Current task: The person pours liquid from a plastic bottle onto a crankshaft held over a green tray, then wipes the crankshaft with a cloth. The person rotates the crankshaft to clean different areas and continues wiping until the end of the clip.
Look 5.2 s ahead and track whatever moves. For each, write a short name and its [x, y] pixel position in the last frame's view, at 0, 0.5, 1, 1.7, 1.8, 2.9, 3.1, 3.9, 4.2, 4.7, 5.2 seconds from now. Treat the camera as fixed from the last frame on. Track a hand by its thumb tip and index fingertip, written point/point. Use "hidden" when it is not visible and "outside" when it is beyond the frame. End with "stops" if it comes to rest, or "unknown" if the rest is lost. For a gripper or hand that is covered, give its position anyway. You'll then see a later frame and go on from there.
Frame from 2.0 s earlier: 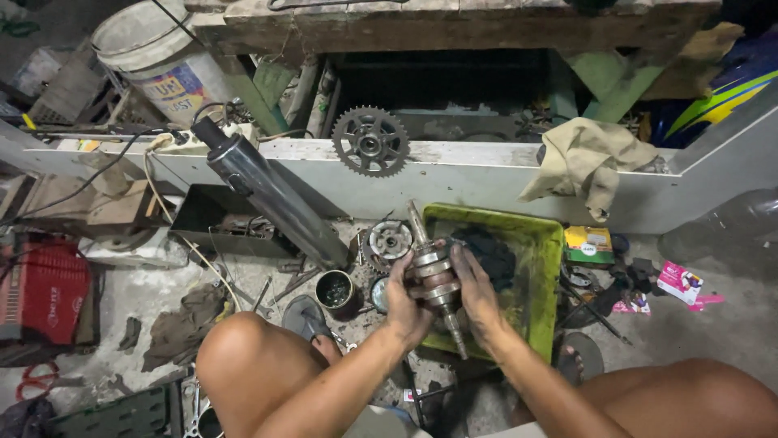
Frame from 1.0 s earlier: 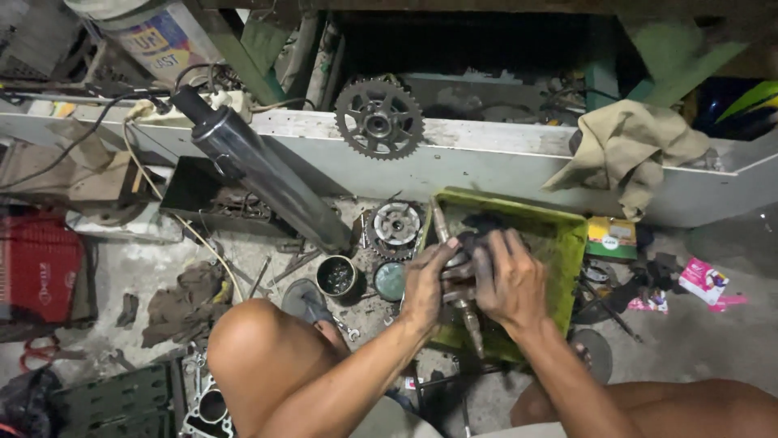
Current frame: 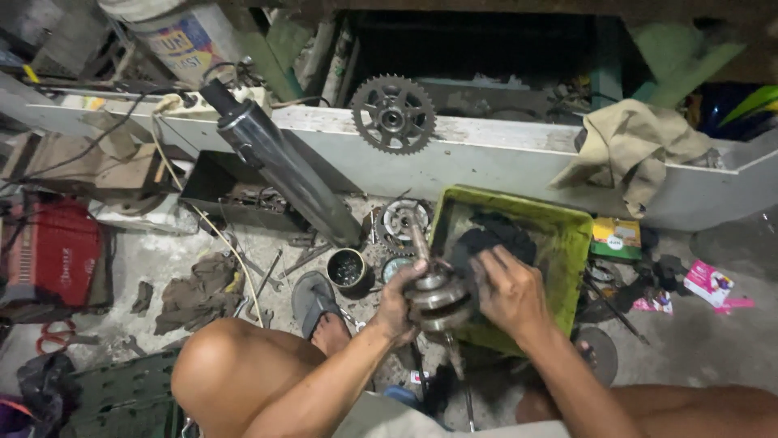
steel crankshaft: [438, 299] [436, 292] [433, 296] [439, 287] [440, 287] [441, 305] [440, 307] [446, 305] [425, 274] [436, 265] [494, 256]
maroon and dark cloth: [474, 265] [499, 280] [482, 298] [474, 289] [475, 289] [458, 292] [460, 297] [488, 275] [493, 321] [453, 364] [494, 352]
left hand: [424, 261]/[446, 263] [421, 261]/[448, 263] [419, 259]/[448, 266] [423, 250]/[447, 255] [425, 252]/[444, 257] [435, 271]/[447, 268] [435, 276]/[440, 277] [448, 269]/[449, 272] [398, 236]/[426, 248] [399, 238]/[439, 244] [426, 219]/[468, 237]
right hand: [478, 270]/[476, 262] [487, 285]/[497, 259] [480, 296]/[474, 286] [487, 273]/[474, 273] [480, 276]/[471, 276] [455, 287]/[458, 282] [457, 299]/[459, 301] [490, 268]/[488, 246] [496, 273]/[476, 313] [449, 320]/[453, 341] [493, 302]/[481, 313]

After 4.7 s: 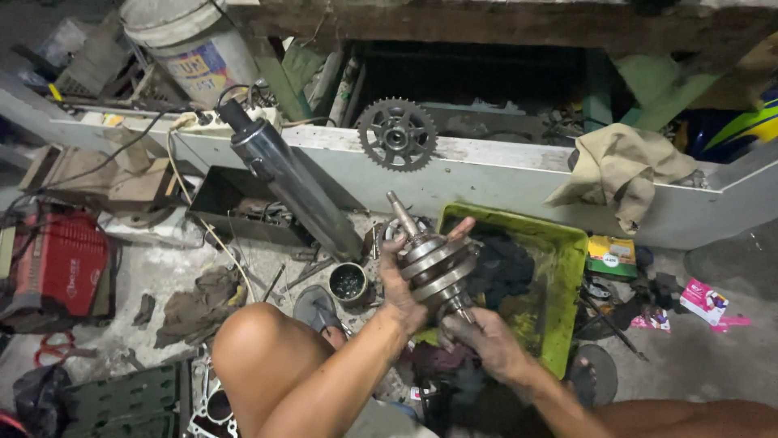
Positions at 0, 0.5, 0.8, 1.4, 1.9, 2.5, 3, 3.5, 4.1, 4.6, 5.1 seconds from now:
steel crankshaft: [434, 266] [489, 262] [481, 280] [487, 282] [500, 281] [480, 295] [464, 278] [464, 284] [461, 292] [463, 285] [463, 286]
maroon and dark cloth: [450, 363] [490, 354] [492, 363] [506, 375] [498, 384] [496, 389] [540, 372] [479, 283] [516, 271] [506, 270] [509, 268]
left hand: [399, 238]/[437, 244] [425, 223]/[464, 241] [419, 242]/[457, 252] [479, 330]/[476, 312] [476, 312]/[474, 315] [457, 319]/[450, 322] [445, 304]/[438, 316] [456, 309]/[449, 320] [450, 319]/[434, 324] [450, 313]/[435, 318] [449, 312]/[434, 320]
right hand: [446, 320]/[450, 341] [488, 306]/[477, 318] [487, 327]/[492, 350] [501, 333]/[506, 362] [516, 334]/[523, 355] [499, 339]/[513, 357] [534, 304]/[523, 310] [483, 310]/[490, 286] [519, 279]/[527, 249] [526, 281]/[495, 261] [514, 270]/[502, 252]

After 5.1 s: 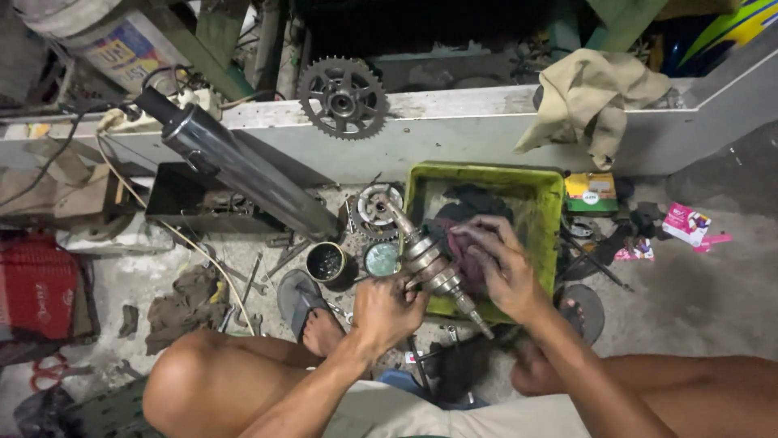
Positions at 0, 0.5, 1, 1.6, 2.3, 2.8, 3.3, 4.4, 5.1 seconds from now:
steel crankshaft: [430, 265] [436, 284] [432, 285] [433, 266] [448, 269] [429, 279] [424, 281] [414, 272] [424, 264]
maroon and dark cloth: [469, 246] [518, 259] [501, 274] [472, 301] [469, 314] [464, 325] [468, 329] [470, 329] [460, 225]
left hand: [419, 295]/[405, 305] [411, 309]/[420, 289] [414, 309]/[422, 287] [411, 289]/[411, 296] [383, 246]/[380, 257] [355, 215]/[401, 212] [336, 208]/[374, 210] [394, 283]/[428, 248] [423, 268]/[427, 239]
right hand: [475, 246]/[460, 229] [543, 217]/[516, 211] [492, 293]/[484, 266] [440, 308]/[451, 304] [453, 299]/[467, 300] [453, 315]/[456, 307] [463, 318]/[482, 316] [479, 277]/[471, 316] [465, 219]/[477, 199]

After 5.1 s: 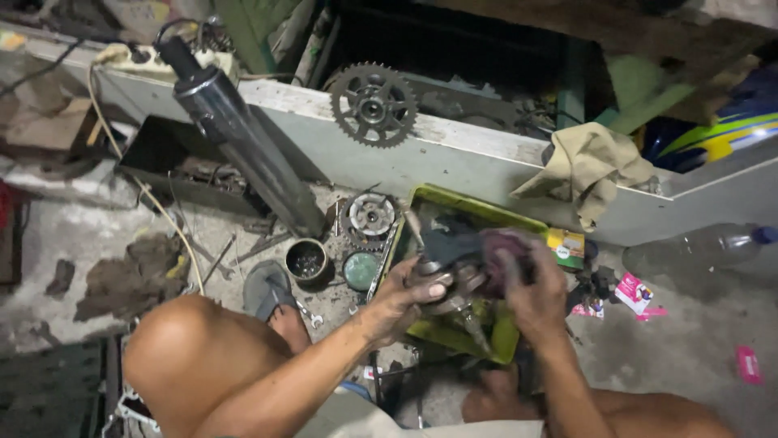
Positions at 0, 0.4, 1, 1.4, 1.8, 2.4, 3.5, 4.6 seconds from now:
steel crankshaft: [447, 282] [432, 269] [435, 283] [436, 275] [421, 261] [451, 300] [468, 310] [486, 320]
maroon and dark cloth: [489, 253] [483, 274] [486, 281] [488, 282] [434, 318] [484, 287] [460, 356] [539, 306]
left hand: [450, 286]/[450, 259] [431, 267]/[440, 259] [436, 270]/[446, 263] [429, 272]/[439, 247] [411, 264]/[427, 231] [447, 307]/[461, 282] [478, 271]/[446, 249] [474, 355]/[438, 349]
right hand: [494, 249]/[511, 232] [469, 290]/[477, 274] [480, 290]/[475, 274] [488, 290]/[478, 269] [469, 296]/[457, 276] [463, 310]/[466, 276] [476, 277]/[450, 293] [502, 268]/[483, 283]

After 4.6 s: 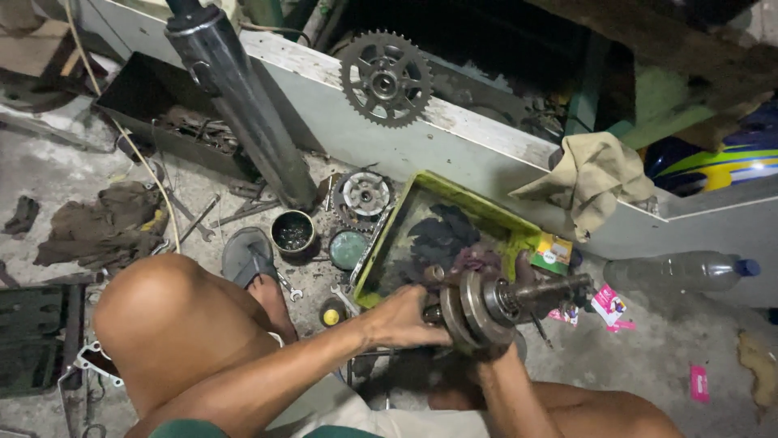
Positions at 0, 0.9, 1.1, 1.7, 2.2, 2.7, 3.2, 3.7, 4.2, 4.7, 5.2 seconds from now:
steel crankshaft: [474, 311] [441, 306] [447, 292] [450, 275] [452, 280] [448, 282] [442, 278] [446, 276] [446, 267] [478, 236] [466, 231]
maroon and dark cloth: [532, 304] [550, 270] [584, 266] [497, 260] [556, 270] [532, 263] [561, 258] [568, 256] [574, 245] [526, 245] [537, 268]
left hand: [458, 345]/[421, 336] [437, 322]/[427, 307] [434, 317]/[430, 300] [401, 299]/[400, 308] [405, 300]/[398, 301] [401, 308]/[401, 314] [412, 303]/[406, 309] [424, 304]/[420, 298] [429, 288]/[422, 277] [491, 283]/[488, 263] [486, 273]/[479, 255]
right hand: [499, 261]/[477, 273] [615, 254]/[555, 264] [630, 295]/[631, 257] [508, 227]/[507, 255] [630, 215]/[593, 236] [580, 221]/[554, 236] [632, 237]/[602, 206] [636, 206]/[600, 216] [651, 214]/[596, 203] [524, 238]/[521, 236] [598, 257]/[583, 239]

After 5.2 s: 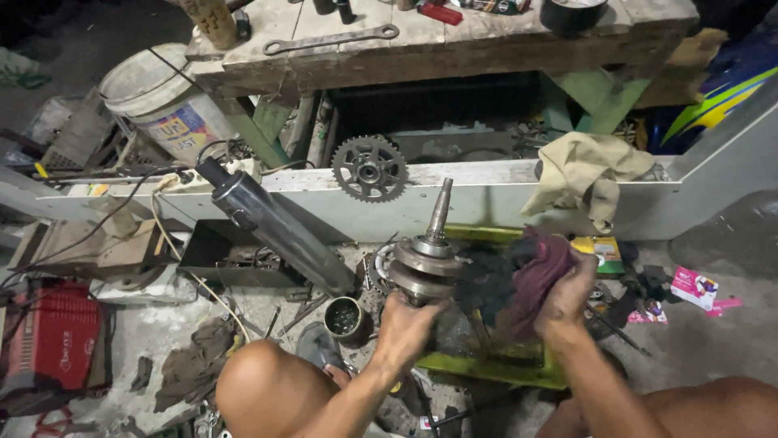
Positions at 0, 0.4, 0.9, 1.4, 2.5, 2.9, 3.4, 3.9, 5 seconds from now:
steel crankshaft: [425, 268] [432, 272] [442, 319] [398, 300] [431, 326] [456, 327] [484, 294] [472, 307] [457, 276]
maroon and dark cloth: [525, 277] [480, 256] [491, 292] [483, 279] [503, 274] [513, 339] [536, 326] [545, 378] hidden
left hand: [452, 297]/[449, 284] [456, 309]/[452, 295] [463, 356]/[458, 335] [426, 336]/[424, 308] [447, 356]/[436, 349] [445, 345]/[424, 348] [435, 295]/[437, 300] [427, 261]/[425, 267] [466, 316]/[429, 247]
right hand: [573, 247]/[554, 237] [481, 286]/[497, 236] [464, 311]/[471, 279] [509, 286]/[490, 254] [500, 257]/[516, 267] [501, 279]/[508, 290] [543, 280]/[538, 285] [525, 339]/[522, 330] [476, 334]/[469, 294]

